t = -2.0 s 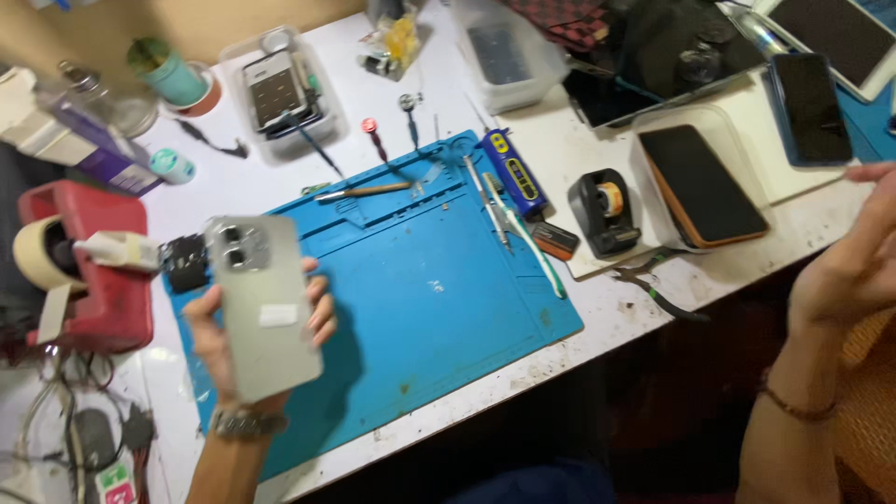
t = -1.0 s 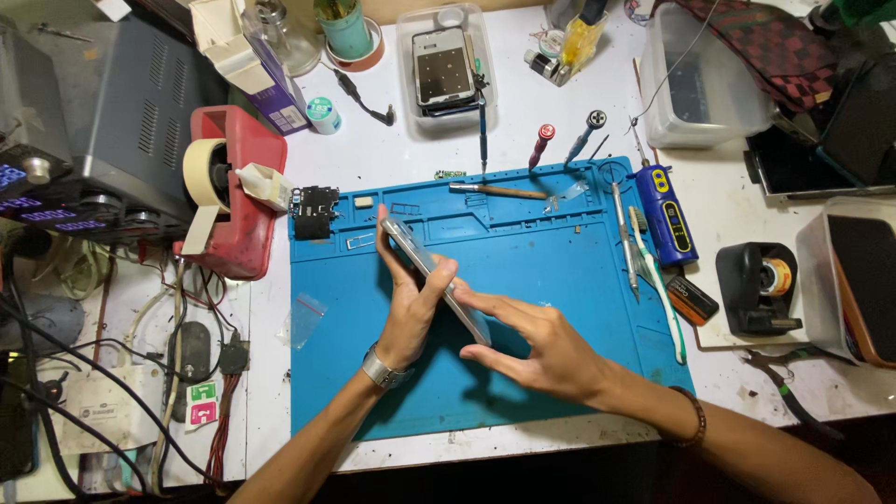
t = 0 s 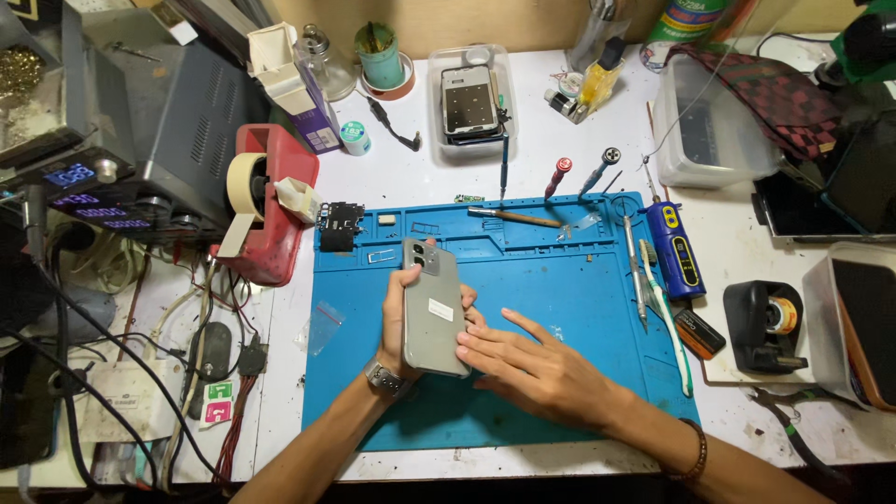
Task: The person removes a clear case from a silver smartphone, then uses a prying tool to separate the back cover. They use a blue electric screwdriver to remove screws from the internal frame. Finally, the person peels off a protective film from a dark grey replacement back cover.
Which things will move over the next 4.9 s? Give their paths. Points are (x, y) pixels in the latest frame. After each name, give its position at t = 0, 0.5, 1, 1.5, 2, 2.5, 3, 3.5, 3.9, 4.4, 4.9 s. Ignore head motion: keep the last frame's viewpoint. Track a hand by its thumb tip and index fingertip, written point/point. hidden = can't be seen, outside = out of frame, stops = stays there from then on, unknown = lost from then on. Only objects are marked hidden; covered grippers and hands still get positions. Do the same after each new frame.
silver smartphone: (434, 308) (445, 310) (442, 308) (450, 306) (455, 311) (456, 297) (451, 297) (444, 298) (450, 301) (465, 296) (437, 290)
clear phone case: (435, 309) (452, 308) (448, 305) (452, 304) (455, 311) (457, 301) (453, 304) (446, 304) (453, 306) (467, 300) (440, 291)
left hand: (418, 270)/(445, 250) (426, 277)/(458, 257) (406, 261)/(450, 244) (415, 261)/(460, 242) (428, 267)/(454, 232) (492, 330)/(462, 251) (500, 335)/(468, 257) (496, 330)/(468, 256) (505, 334)/(478, 261) (498, 321)/(460, 253) (385, 261)/(464, 270)
right hand: (480, 393)/(461, 358) (487, 378)/(462, 346) (477, 386)/(456, 354) (489, 380)/(471, 351) (488, 403)/(486, 349) (503, 304)/(486, 278) (511, 307)/(492, 276) (504, 315)/(485, 276) (517, 323)/(490, 280) (517, 309)/(495, 263) (442, 383)/(452, 303)

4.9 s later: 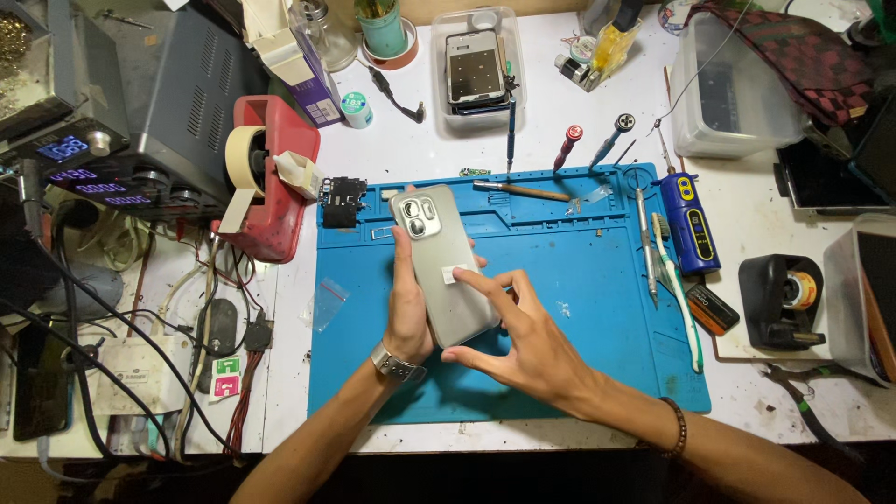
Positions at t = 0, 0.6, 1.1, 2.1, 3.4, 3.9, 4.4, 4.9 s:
silver smartphone: (445, 266) (449, 268) (456, 255) (451, 272) (451, 287) stops
clear phone case: (448, 267) (452, 270) (463, 259) (517, 264) (611, 285) stops
red checkered pouch: (801, 63) (801, 63) (801, 63) (801, 63) hidden outside outside outside
left hand: (392, 236)/(473, 245) (424, 245)/(454, 230) (448, 257)/(441, 197) (424, 234)/(484, 270) (443, 250)/(486, 268) (449, 243)/(486, 254) stops
right hand: (450, 360)/(460, 279) (463, 361)/(465, 279) (468, 338)/(466, 260) (558, 280)/(519, 275) unknown

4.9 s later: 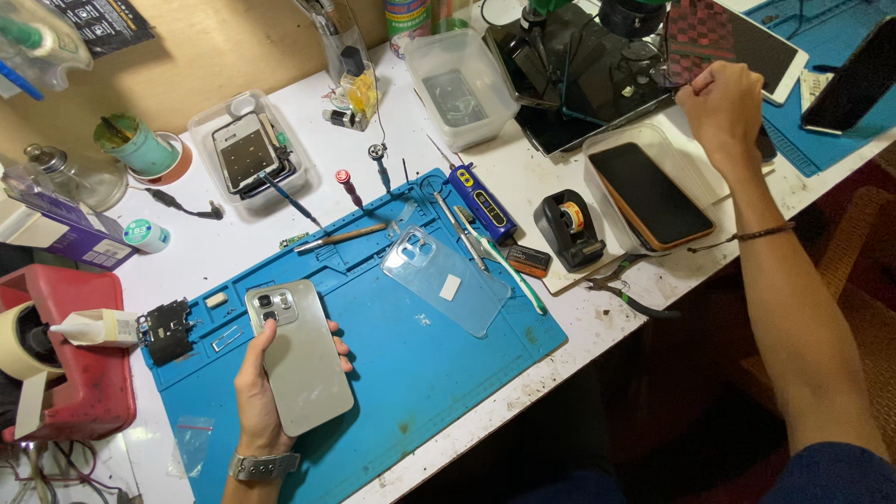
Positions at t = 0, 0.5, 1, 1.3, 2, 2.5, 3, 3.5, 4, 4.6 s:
thin-framed eyeglasses: (644, 73) (699, 58) (702, 58) stops
dark phone with teal edge: (595, 77) (595, 77) (595, 77) (595, 77) (534, 47) (650, 60) (648, 55) (636, 63) stops
left hand: (269, 327)/(319, 313) (271, 327)/(317, 310) (272, 327)/(325, 316) (273, 326)/(332, 325) (272, 329)/(329, 324) (274, 329)/(333, 327) stops
right hand: (688, 91)/(687, 103) (711, 68)/(732, 73) (628, 62)/(647, 46) (625, 75)/(634, 80) (572, 81)/(562, 60) (654, 99)/(657, 69) (564, 98)/(612, 72) (563, 98)/(629, 43) (594, 80)/(647, 43) (506, 78)/(511, 76)

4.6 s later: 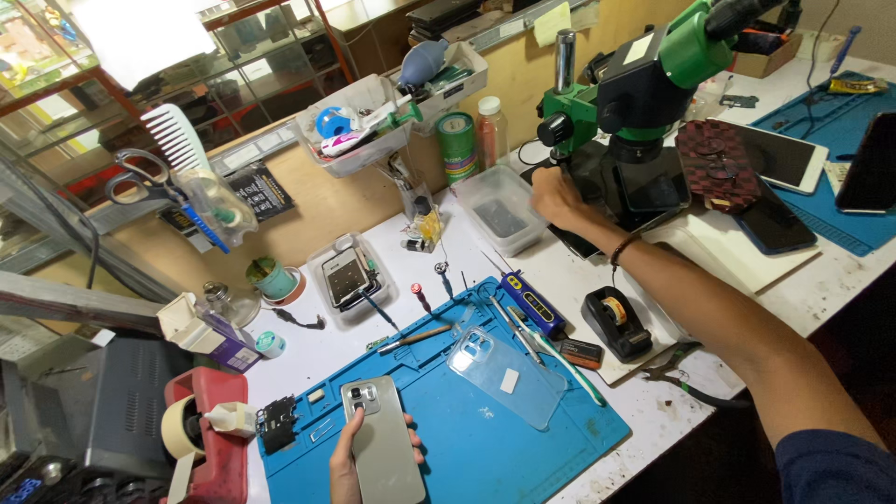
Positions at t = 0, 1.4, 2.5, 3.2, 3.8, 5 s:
silver smartphone: (382, 445) (379, 449) (375, 448) (373, 447) (368, 446) (360, 447)
empty clear plastic tub: (501, 210) (414, 264) (392, 273) stops
small yellow bottle with black cap: (427, 223) (427, 223) (419, 216) hidden hidden (431, 203)
left hand: (360, 412)/(410, 421) (357, 421)/(403, 423) (354, 420)/(399, 422) (353, 417)/(396, 415) (354, 419)/(393, 422) (359, 426)/(383, 425)
right hand: (538, 207)/(542, 204) (450, 254)/(449, 258) (401, 233)/(414, 197) (428, 234)/(430, 235) (444, 225)/(451, 218) (434, 207)/(425, 170)

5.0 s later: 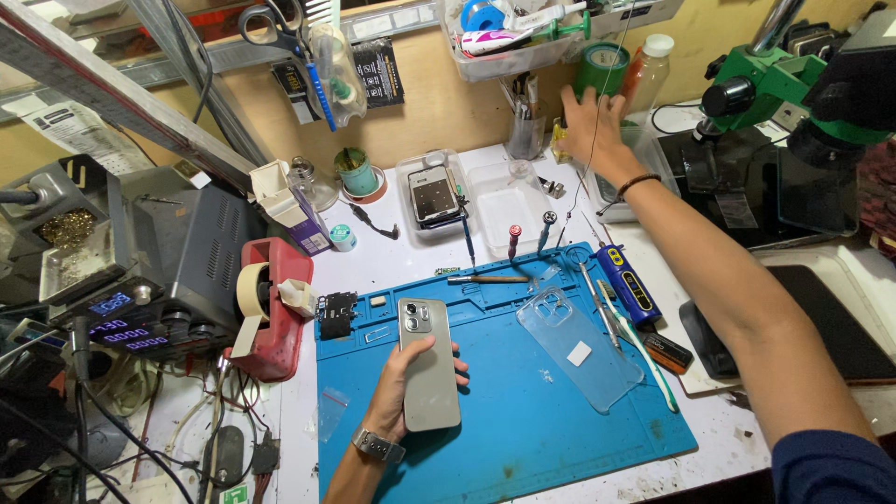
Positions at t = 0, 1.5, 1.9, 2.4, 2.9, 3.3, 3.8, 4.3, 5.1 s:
silver smartphone: (428, 364) (423, 360) (425, 363) (424, 362) (416, 350) (424, 358) (435, 356) (463, 364) (464, 378)
empty clear plastic tub: (507, 203) (507, 203) (500, 207) (480, 192) stops
clear tub of phone parts: (434, 196) (402, 219) stops
left hand: (435, 345)/(453, 350) (428, 340)/(451, 349) (430, 340)/(449, 349) (426, 340)/(454, 353) (383, 324)/(445, 335) (377, 328)/(454, 334) (394, 324)/(457, 325) (417, 335)/(479, 328) (419, 348)/(492, 349)
right hand: (558, 146)/(564, 101) (413, 196)/(417, 173) (498, 170)/(499, 167) (484, 136)/(484, 133) (599, 282)/(634, 296) (495, 357)/(513, 368) (481, 375)/(477, 342) (480, 342)/(488, 367) (476, 352)/(498, 384)

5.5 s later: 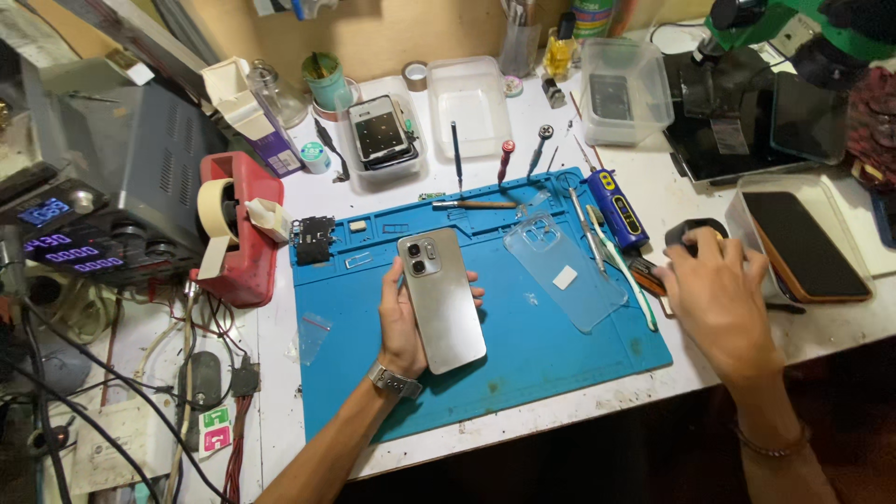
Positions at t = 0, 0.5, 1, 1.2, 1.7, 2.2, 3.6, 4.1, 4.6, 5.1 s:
silver smartphone: (441, 300) (424, 292) (423, 293) (422, 292) (416, 288) stops
flat pry blade with orange and black handle: (648, 276) (644, 279) (652, 229) (544, 222) (491, 301) stops
slim dark blue screwdriver: (456, 154) (456, 154) (456, 154) (456, 154) (456, 154) (464, 147) (560, 134) (552, 135) stops
red precision screwdriver: (505, 160) (505, 160) (505, 160) (505, 160) (505, 160) (505, 160) (505, 160) (505, 160) (464, 154) (459, 151)
left hand: (397, 264)/(465, 267) (377, 255)/(448, 267) (378, 251)/(413, 224) (373, 252)/(412, 228) (366, 251)/(401, 226) stops
right hand: (646, 279)/(657, 264) (634, 304)/(665, 291) (658, 224)/(665, 212) (544, 247)/(530, 240) (468, 215)/(468, 187) (449, 174)/(454, 175) (545, 172)/(548, 164) (507, 202)/(515, 170) (456, 175)/(458, 171) (454, 175)/(452, 175)

